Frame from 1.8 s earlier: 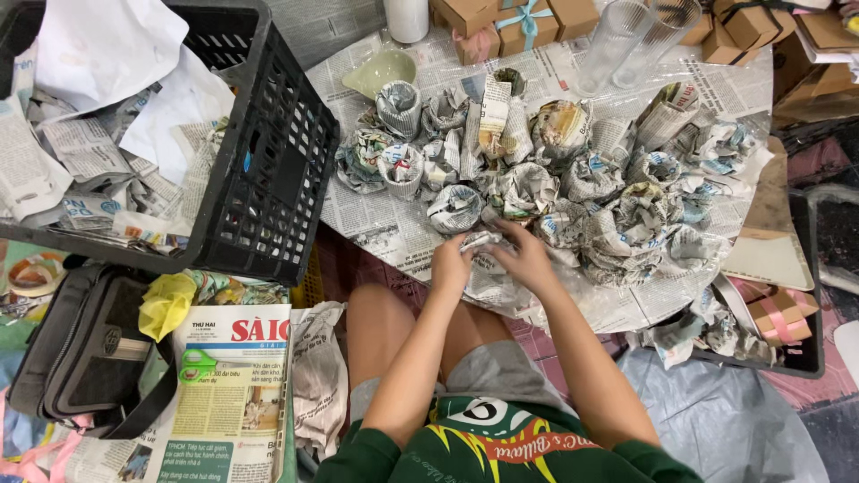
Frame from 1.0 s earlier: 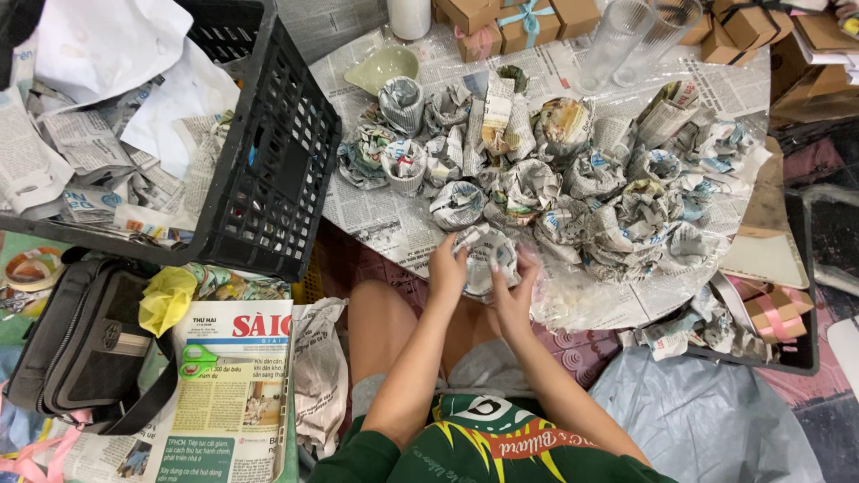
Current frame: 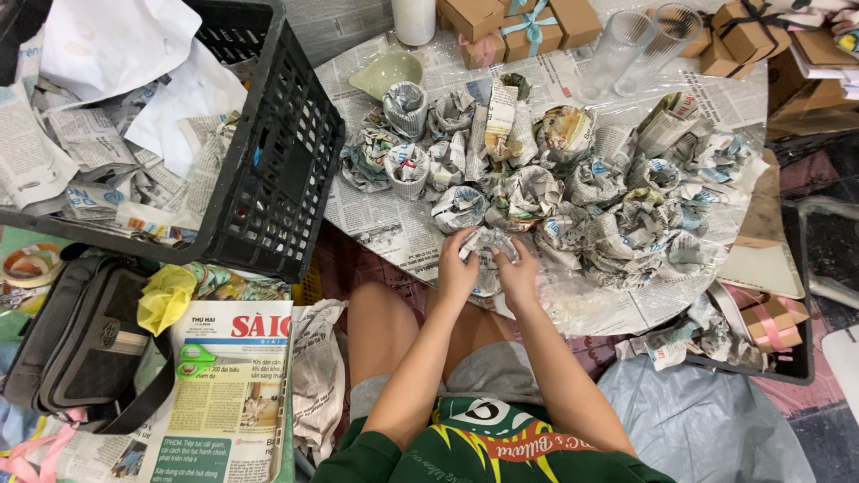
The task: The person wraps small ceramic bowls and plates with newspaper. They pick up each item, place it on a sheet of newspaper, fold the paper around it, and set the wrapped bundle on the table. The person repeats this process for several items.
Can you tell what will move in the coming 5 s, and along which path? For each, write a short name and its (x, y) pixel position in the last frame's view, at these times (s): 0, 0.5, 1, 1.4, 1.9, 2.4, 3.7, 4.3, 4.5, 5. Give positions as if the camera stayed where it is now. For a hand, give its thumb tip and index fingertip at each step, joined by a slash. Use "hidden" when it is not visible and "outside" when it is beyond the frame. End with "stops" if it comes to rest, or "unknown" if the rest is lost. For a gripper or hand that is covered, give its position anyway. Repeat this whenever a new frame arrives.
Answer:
newspaper-wrapped shallow bowl: (487, 259) (479, 269) (436, 258) (379, 236) (350, 215) (349, 207) (374, 202) (373, 203) (374, 203) (347, 193)
ribbed cup stuffed with newspaper: (408, 169) (408, 169) (408, 169) (408, 169) (408, 169) (405, 170) (392, 176) (391, 173) (385, 173) (367, 165)
left hand: (475, 251)/(473, 229) (471, 244)/(475, 237) (436, 233)/(447, 225) (345, 264)/(345, 253) (367, 223)/(375, 222) (362, 215)/(367, 215) (381, 195)/(390, 192) (377, 178)/(388, 184) (376, 186)/(384, 187) (359, 198)/(360, 191)
right hand: (494, 250)/(507, 239) (501, 247)/(498, 244) (478, 234)/(469, 234) (436, 215)/(428, 216) (412, 209)/(413, 204) (397, 189)/(412, 137) (390, 197)/(403, 150) (390, 200)/(410, 142) (391, 208)/(410, 139) (399, 187)/(419, 135)

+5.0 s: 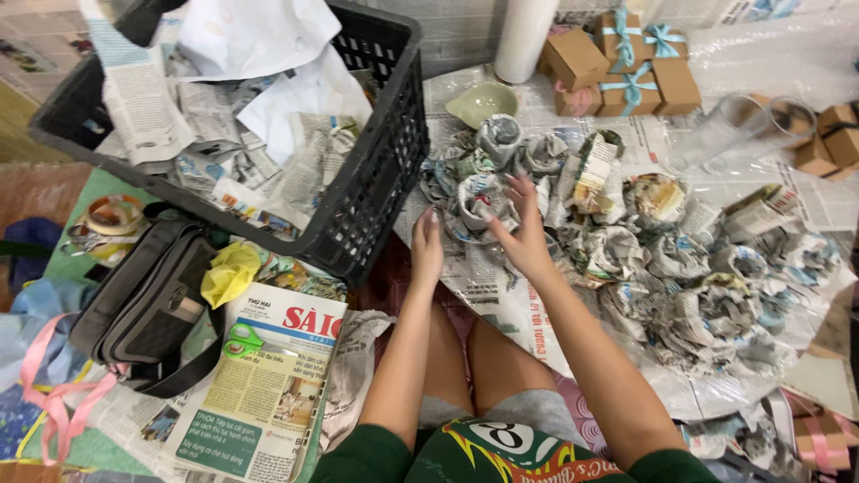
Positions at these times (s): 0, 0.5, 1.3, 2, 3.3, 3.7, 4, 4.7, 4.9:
newspaper sheet with blue panel: hidden hidden hidden hidden (265, 85) (379, 187) (469, 250) (573, 318) (576, 321)
crumpled newspaper piece: (314, 164) (314, 164) (320, 156) (313, 87) hidden (312, 97) stops
left hand: (433, 217)/(432, 209) (336, 224)/(349, 200) (301, 153)/(292, 140) (280, 194)/(263, 181) (231, 135)/(234, 117) (366, 220)/(352, 188) (427, 249)/(441, 246) (543, 328)/(532, 288) (545, 329)/(549, 301)
right hand: (486, 218)/(518, 173) (407, 200)/(414, 158) (351, 155)/(354, 136) (348, 84)/(344, 51) (301, 102)/(299, 93) (392, 196)/(381, 186) (518, 250)/(504, 252) (604, 319)/(612, 314) (608, 322)/(608, 325)

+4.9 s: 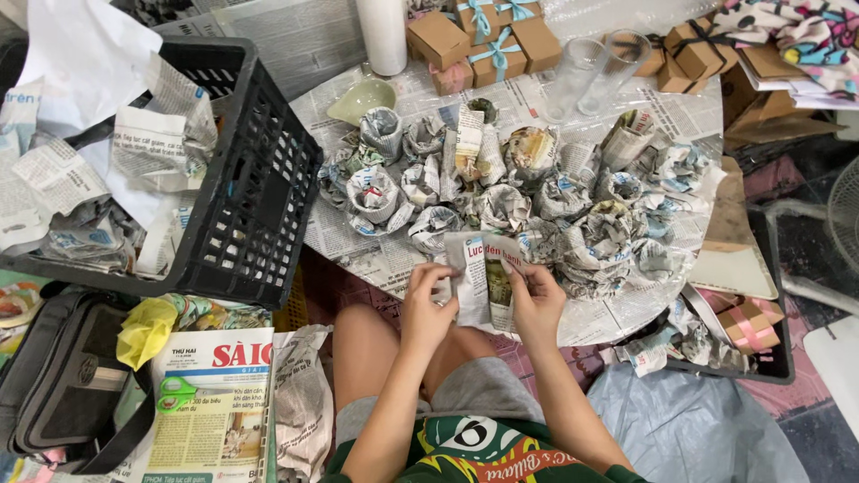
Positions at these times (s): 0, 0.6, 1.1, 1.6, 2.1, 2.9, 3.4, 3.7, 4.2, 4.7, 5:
newspaper sheet with blue panel: (482, 279) (486, 262) (504, 273) (512, 294) (448, 280) (450, 269) (457, 282) (455, 293) (452, 319) (445, 316) (449, 290)
left hand: (456, 294)/(449, 268) (436, 274)/(432, 270) (428, 280)/(417, 259) (476, 305)/(474, 273) (410, 287)/(420, 282) (425, 287)/(422, 285) (437, 293)/(427, 292) (446, 304)/(433, 301) (461, 322)/(448, 313) (434, 292)/(433, 289) (369, 275)/(368, 277)
right hand: (512, 272)/(513, 275) (547, 267)/(533, 254) (575, 266)/(580, 268) (545, 276)/(544, 270) (497, 291)/(508, 273) (440, 310)/(445, 297) (443, 311)/(447, 290) (441, 324)/(442, 309) (476, 298)/(470, 300) (463, 316)/(454, 304) (518, 291)/(512, 283)

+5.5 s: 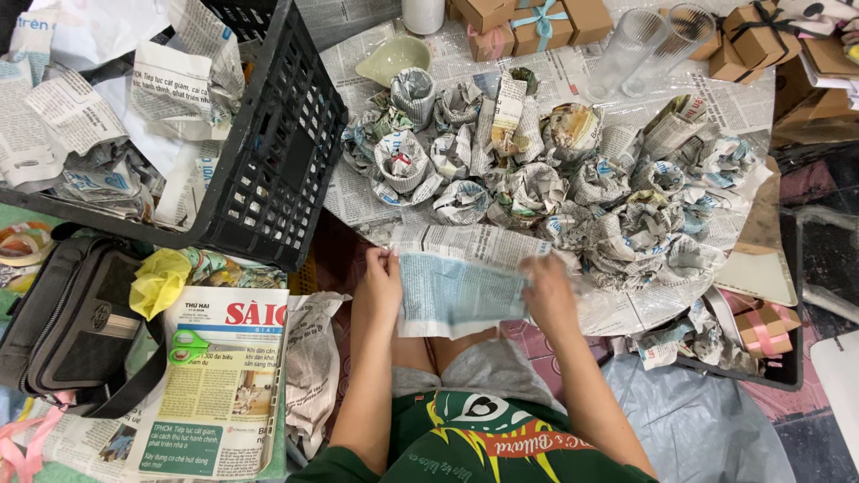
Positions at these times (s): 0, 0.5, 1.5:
left hand: (394, 252)/(385, 256) (402, 257)/(397, 257) (470, 260)/(460, 231)
right hand: (529, 289)/(527, 265) (496, 289)/(498, 262) (470, 277)/(484, 237)

